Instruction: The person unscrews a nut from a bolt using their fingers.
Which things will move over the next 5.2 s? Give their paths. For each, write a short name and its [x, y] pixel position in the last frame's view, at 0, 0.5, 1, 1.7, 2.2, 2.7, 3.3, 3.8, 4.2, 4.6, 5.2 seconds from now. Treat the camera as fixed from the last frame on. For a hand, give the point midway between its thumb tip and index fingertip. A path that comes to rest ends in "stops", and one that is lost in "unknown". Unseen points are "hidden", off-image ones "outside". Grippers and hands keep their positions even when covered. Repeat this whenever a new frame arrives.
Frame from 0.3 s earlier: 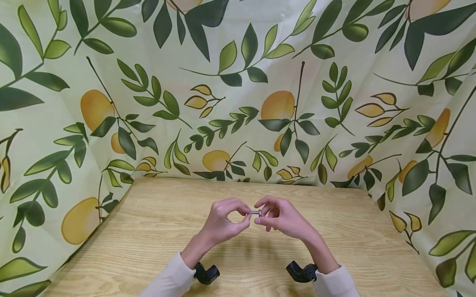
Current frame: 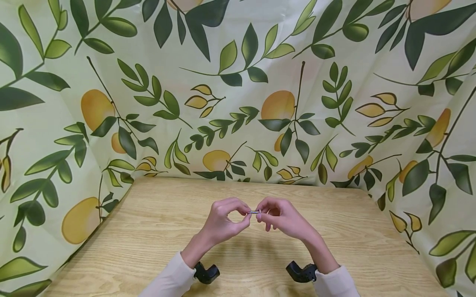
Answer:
small silver bolt: [253, 212] [253, 212] [252, 212] [252, 212] [253, 211] [253, 210] [247, 205] [239, 209] [234, 206] [235, 202] [235, 201]
small silver nut: [260, 212] [259, 212] [258, 213] [259, 212] [259, 211] [261, 211] [263, 209] [265, 211] [267, 212] [269, 211] [255, 202]
left hand: [251, 217] [252, 217] [252, 215] [252, 215] [252, 215] [251, 214] [245, 209] [237, 210] [234, 208] [235, 205] [235, 204]
right hand: [259, 217] [258, 217] [258, 217] [260, 216] [259, 217] [260, 216] [263, 214] [265, 215] [268, 216] [270, 214] [256, 209]

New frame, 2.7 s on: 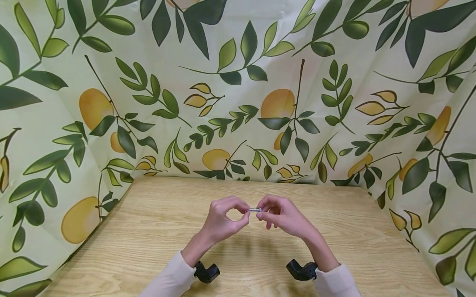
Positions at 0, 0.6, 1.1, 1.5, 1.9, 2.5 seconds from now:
small silver bolt: [253, 210] [246, 204] [239, 208] [234, 205] [235, 201] [235, 200]
small silver nut: [260, 210] [263, 208] [265, 210] [267, 210] [269, 209] [255, 201]
left hand: [251, 213] [244, 208] [237, 209] [234, 207] [235, 204] [235, 203]
right hand: [260, 215] [262, 213] [265, 214] [268, 215] [270, 213] [255, 207]

